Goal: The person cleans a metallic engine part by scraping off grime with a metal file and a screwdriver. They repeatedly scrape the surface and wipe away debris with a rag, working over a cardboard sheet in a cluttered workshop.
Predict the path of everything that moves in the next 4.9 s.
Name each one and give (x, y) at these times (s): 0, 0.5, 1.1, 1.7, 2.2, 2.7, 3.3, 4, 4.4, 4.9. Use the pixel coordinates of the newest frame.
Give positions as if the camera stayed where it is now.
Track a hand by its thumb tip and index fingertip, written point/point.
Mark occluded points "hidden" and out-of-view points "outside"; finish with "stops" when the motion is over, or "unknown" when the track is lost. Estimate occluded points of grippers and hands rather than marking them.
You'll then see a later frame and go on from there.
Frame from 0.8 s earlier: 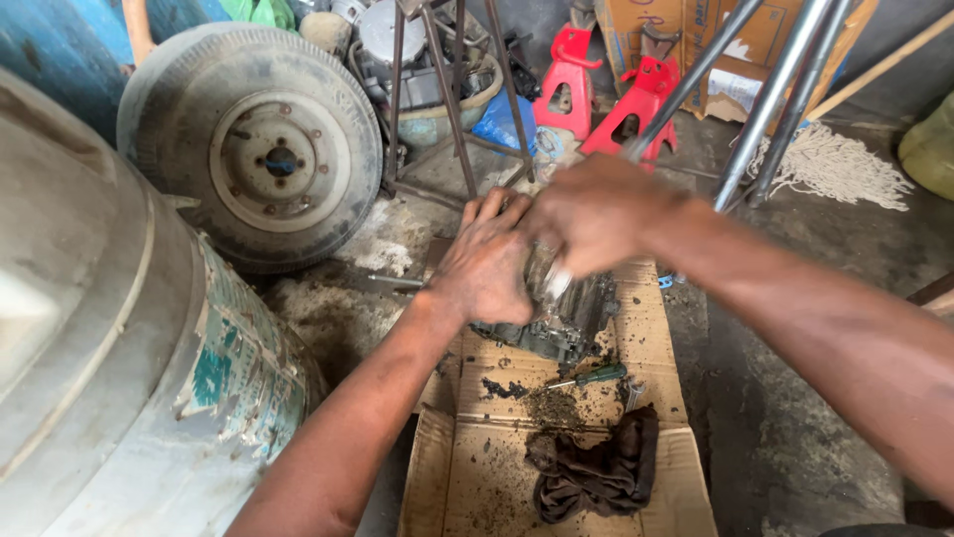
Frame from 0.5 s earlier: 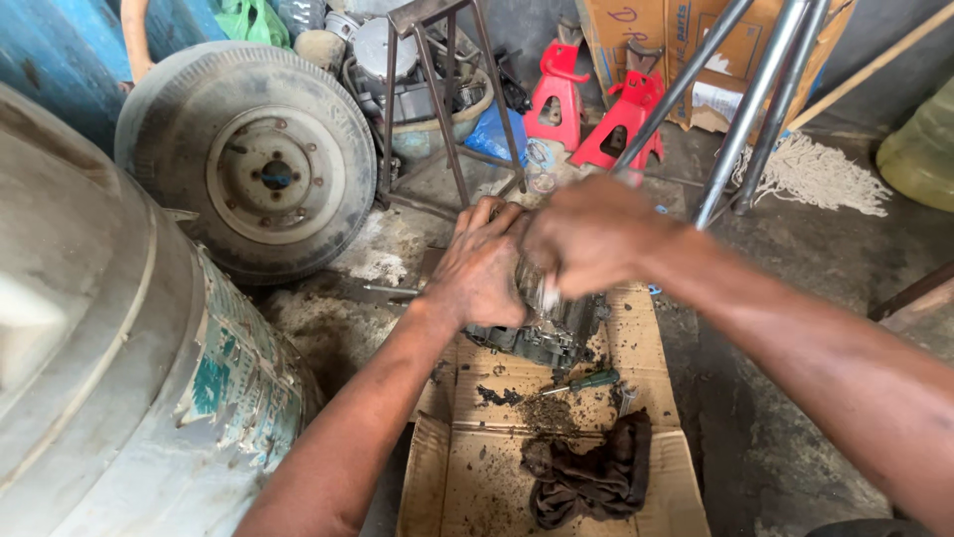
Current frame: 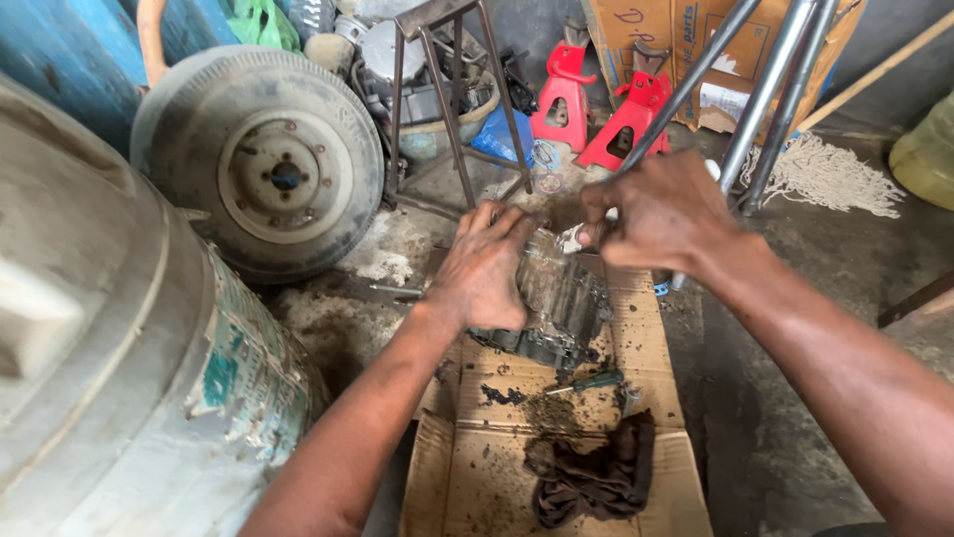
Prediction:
flat silvery metal file: (587, 231) (576, 267) (618, 289) (603, 278) (592, 277) (594, 279) (595, 286) (599, 321) (592, 293) (642, 291)
left hand: (502, 313)/(527, 213) (501, 318)/(522, 220) (490, 319)/(538, 221) (493, 322)/(536, 229) (491, 318)/(535, 227) (498, 323)/(535, 227) (492, 323)/(535, 226) (511, 307)/(547, 214) (519, 285)/(551, 196) (513, 284)/(545, 195)
right hand: (620, 233)/(596, 233) (590, 271)/(550, 255) (615, 297)/(623, 281) (635, 287)/(612, 268) (633, 273)/(606, 274) (640, 286)/(603, 278) (633, 275)/(607, 281) (635, 310)/(613, 319) (611, 294)/(602, 297) (652, 299)/(647, 288)

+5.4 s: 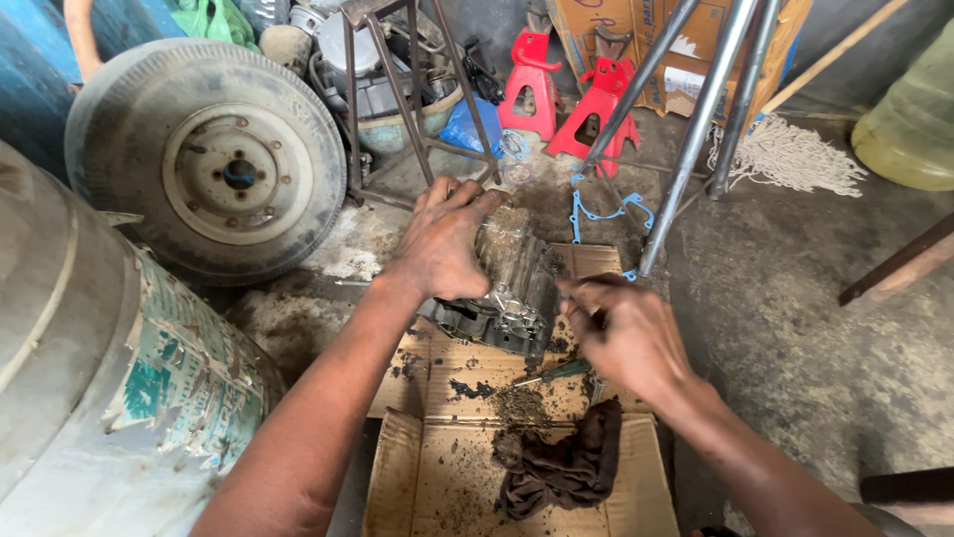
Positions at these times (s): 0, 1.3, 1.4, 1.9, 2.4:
grimy metal engine casing: (504, 283) (502, 300) (503, 297) (487, 317) (495, 281)
flat silvery metal file: (574, 298) (558, 291) (556, 291) (533, 316) (589, 276)
left hand: (463, 286)/(492, 193) (463, 311)/(495, 217) (456, 318)/(491, 216) (446, 352)/(477, 247) (441, 296)/(450, 208)
right hand: (573, 309)/(563, 287) (566, 287)/(544, 285) (564, 302)/(545, 307) (529, 333)/(524, 312) (576, 283)/(579, 253)

